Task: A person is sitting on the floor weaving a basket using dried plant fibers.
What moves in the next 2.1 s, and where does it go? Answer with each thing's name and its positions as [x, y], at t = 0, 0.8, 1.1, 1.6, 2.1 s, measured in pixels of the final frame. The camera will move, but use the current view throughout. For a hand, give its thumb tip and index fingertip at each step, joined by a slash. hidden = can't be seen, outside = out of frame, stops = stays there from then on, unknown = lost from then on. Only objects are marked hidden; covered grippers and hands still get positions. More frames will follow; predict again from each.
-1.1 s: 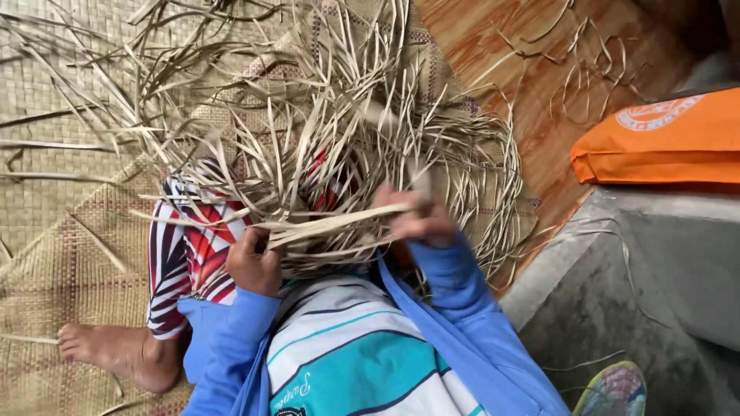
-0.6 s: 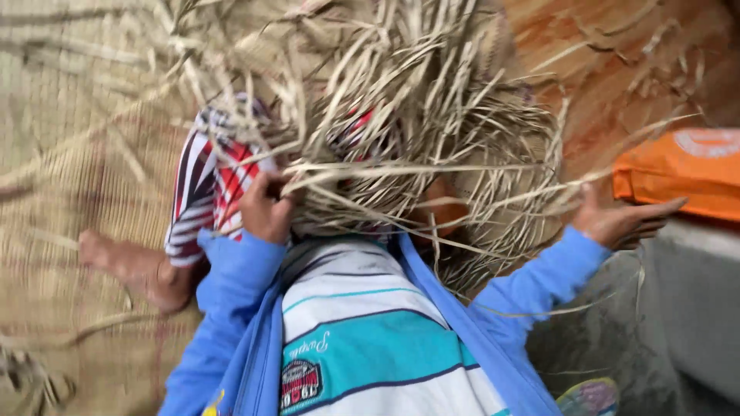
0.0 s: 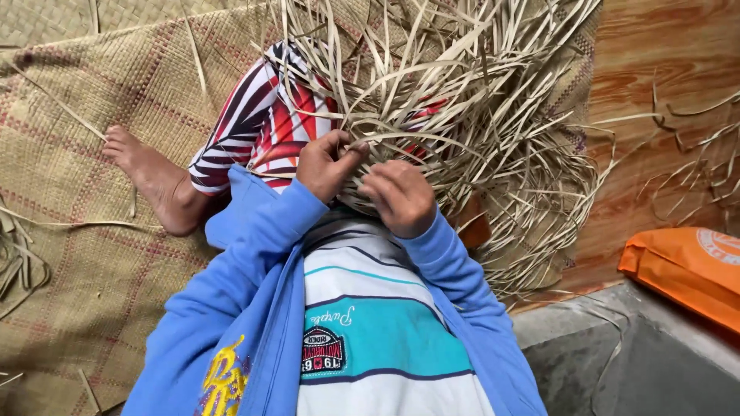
partly woven basket with long loose dried fibers: [365, 162] [375, 167] [379, 169] [374, 173] [364, 172]
left hand: [366, 152]/[359, 150] [380, 164]/[356, 172] [383, 166]/[367, 177] [375, 168]/[358, 156] unknown
right hand: [360, 184]/[363, 175] [363, 134]/[374, 139] [392, 150]/[397, 149] [385, 176]/[387, 173] [367, 204]/[376, 169]

